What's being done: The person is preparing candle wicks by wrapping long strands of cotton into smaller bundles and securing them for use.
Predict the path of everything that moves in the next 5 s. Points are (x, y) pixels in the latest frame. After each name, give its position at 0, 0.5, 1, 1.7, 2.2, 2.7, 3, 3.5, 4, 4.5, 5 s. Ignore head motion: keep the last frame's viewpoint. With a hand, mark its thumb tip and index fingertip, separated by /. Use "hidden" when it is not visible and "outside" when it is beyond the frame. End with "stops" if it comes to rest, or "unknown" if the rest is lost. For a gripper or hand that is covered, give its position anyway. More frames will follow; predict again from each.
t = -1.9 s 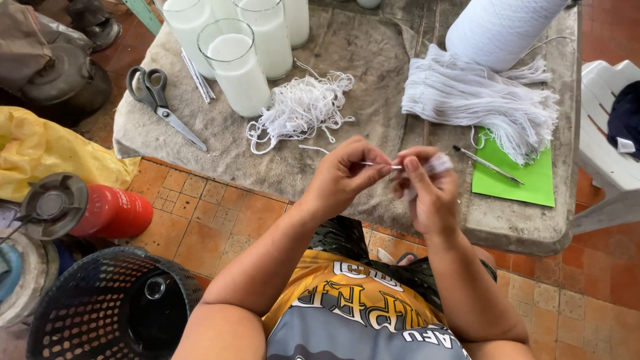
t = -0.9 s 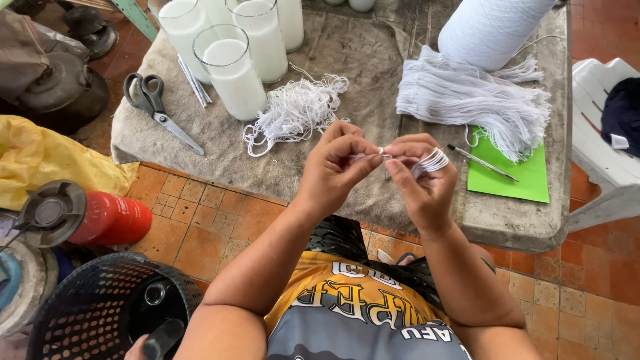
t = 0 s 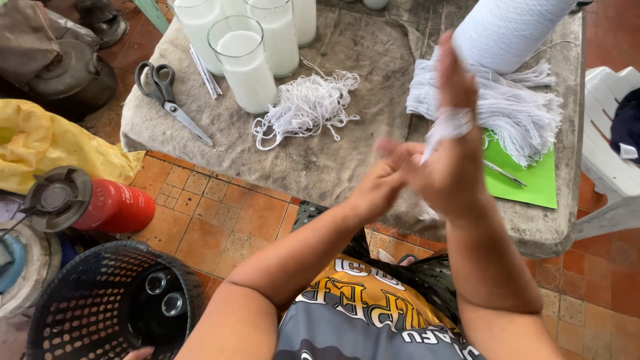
small bundle of looped white wicks: (446, 128) hidden hidden (373, 153) (411, 180) (464, 200) (466, 203) (472, 205) (473, 205) (486, 201) (492, 201)
white cotton strand: hidden hidden hidden hidden (368, 152) (397, 176) (423, 167) (411, 159) (411, 177) (414, 173) (443, 160)
left hand: (423, 167)/(433, 167) (465, 217)/(516, 256) (327, 129)/(326, 128) (348, 140)/(351, 137) (342, 147)/(334, 157) (304, 127)/(293, 133) (389, 159)/(390, 152) (341, 143)/(338, 145) (337, 166)/(330, 164) (324, 162)/(318, 162) (408, 186)/(403, 182)

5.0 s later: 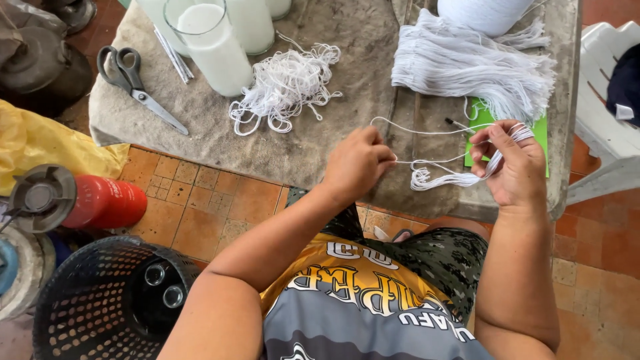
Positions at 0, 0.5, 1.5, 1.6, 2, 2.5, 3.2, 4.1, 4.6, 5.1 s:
small bundle of looped white wicks: (482, 174) (530, 174) (414, 148) (428, 173) (429, 150) (433, 152) (398, 160) (505, 138) (381, 151) (443, 156)
white cotton strand: (430, 133) (455, 132) (381, 161) (386, 157) (382, 143) (378, 142) hidden hidden hidden hidden
left hand: (395, 163)/(390, 159) (346, 138)/(340, 135) (389, 165)/(388, 158) (393, 181)/(395, 178) (373, 142)/(374, 134) (374, 146)/(371, 139) (377, 145)/(379, 138) (303, 125)/(294, 128) (332, 150)/(320, 157) (285, 111)/(281, 123)
right hand: (492, 129)/(495, 134) (584, 131)/(585, 132) (398, 147)/(390, 154) (383, 158)/(376, 169) (386, 151)/(387, 147) (385, 146)/(386, 145) (392, 182)/(385, 188) (445, 118)/(463, 97) (328, 159)/(322, 136) (416, 128)/(417, 131)

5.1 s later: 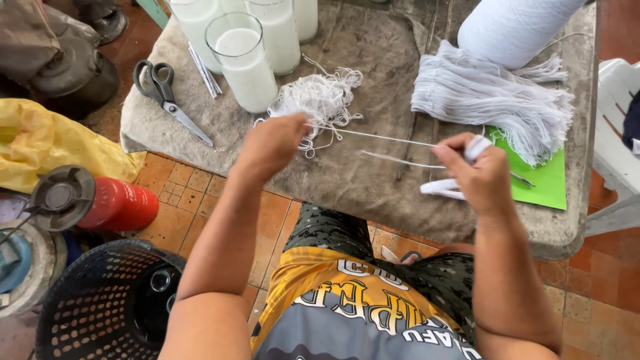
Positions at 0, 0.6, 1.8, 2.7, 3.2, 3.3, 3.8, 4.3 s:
small bundle of looped white wicks: (460, 180) (479, 198) (503, 191) (541, 179) (446, 157) (448, 160) (415, 153) (448, 152)
white cotton strand: (390, 139) (429, 151) (436, 143) (408, 171) (404, 146) (405, 150) (417, 166) (405, 136)
left hand: (309, 127)/(303, 139) (387, 165)/(381, 160) (349, 140)/(340, 137) (314, 154)/(308, 157) (407, 153)/(408, 135) (403, 153)/(403, 142) (411, 164)/(412, 160) (400, 141)/(397, 142)
right hand: (435, 151)/(435, 155) (479, 154)/(481, 159) (543, 151)/(537, 151) (499, 167)/(504, 171) (409, 145)/(410, 144) (409, 145)/(411, 145) (403, 154)/(392, 157) (413, 139)/(414, 137)

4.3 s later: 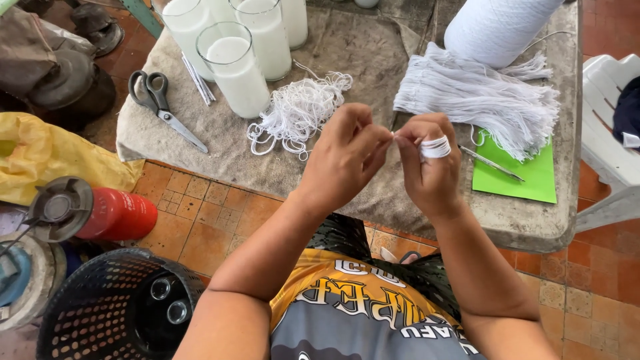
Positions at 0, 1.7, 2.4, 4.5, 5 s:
small bundle of looped white wicks: (435, 148) hidden (443, 149) hidden (588, 118)
metal rod with a large bunch of white wicks: (476, 96) (472, 96) (492, 86) (492, 93) (492, 93)
left hand: (388, 139)/(385, 139) (392, 151)/(383, 120) (440, 182)/(460, 131) (533, 267)/(527, 254) (323, 151)/(313, 146)
right hand: (401, 136)/(402, 135) outside (530, 81)/(479, 61) unknown

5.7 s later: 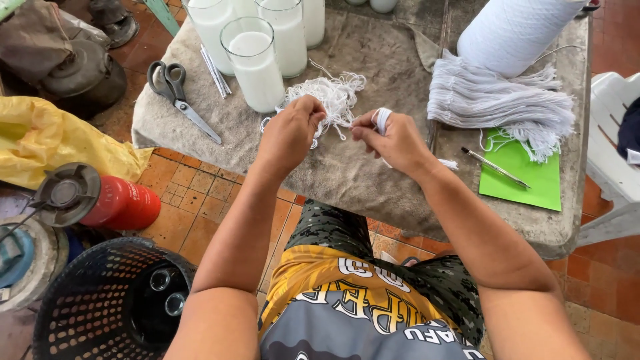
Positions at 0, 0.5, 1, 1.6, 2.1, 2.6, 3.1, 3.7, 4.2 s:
small bundle of looped white wicks: (384, 124) (446, 168) (458, 179) (460, 183) (460, 183) (498, 169) (433, 143) (409, 172) (442, 132)
white cotton strand: hidden (381, 129) (430, 141) (426, 139) (420, 144) (432, 125) (414, 141) (414, 168) (404, 122)
left hand: (324, 115)/(322, 114) (316, 125)/(304, 141) (375, 159)/(375, 153) (354, 197)/(348, 195) (354, 143)/(349, 143) (334, 131)/(329, 124) (411, 137)/(416, 115) (408, 163)/(410, 160) (398, 126)/(399, 123)
right hand: (351, 133)/(352, 130) (436, 135)/(436, 139) (484, 136)/(477, 138) (496, 139)/(488, 140) (494, 140)/(491, 143) (523, 127)/(529, 129) (401, 132)/(399, 131) (400, 144)/(402, 155) (408, 122)/(411, 124)

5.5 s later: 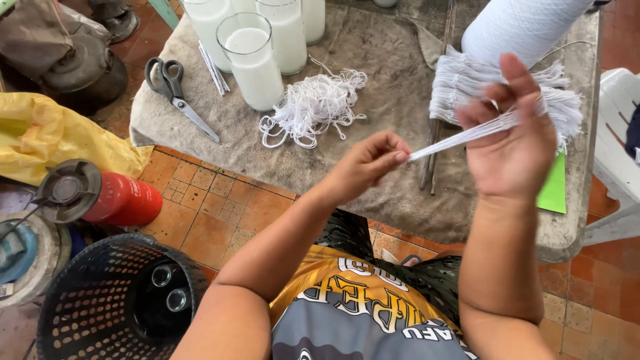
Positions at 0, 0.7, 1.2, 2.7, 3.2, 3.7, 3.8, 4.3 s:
small bundle of looped white wicks: (475, 132) (386, 139) (475, 163) (469, 181) (484, 204) (493, 208) stops
white cotton strand: hidden hidden (405, 133) (427, 170) (429, 172) (424, 160) (423, 164) (427, 166)
left hand: (404, 157)/(406, 161) (358, 126)/(361, 120) (334, 117)/(316, 137) (394, 177)/(390, 173) (387, 179)/(381, 179) (350, 151)/(343, 152) (347, 154)/(339, 155) (346, 164)/(338, 160)
right hand: (529, 97)/(507, 63) (347, 149)/(345, 132) (465, 133)/(464, 139) (454, 159)/(455, 157) (494, 163)/(493, 171) (514, 165)/(511, 178) (511, 167)/(509, 179) (542, 166)/(535, 183)

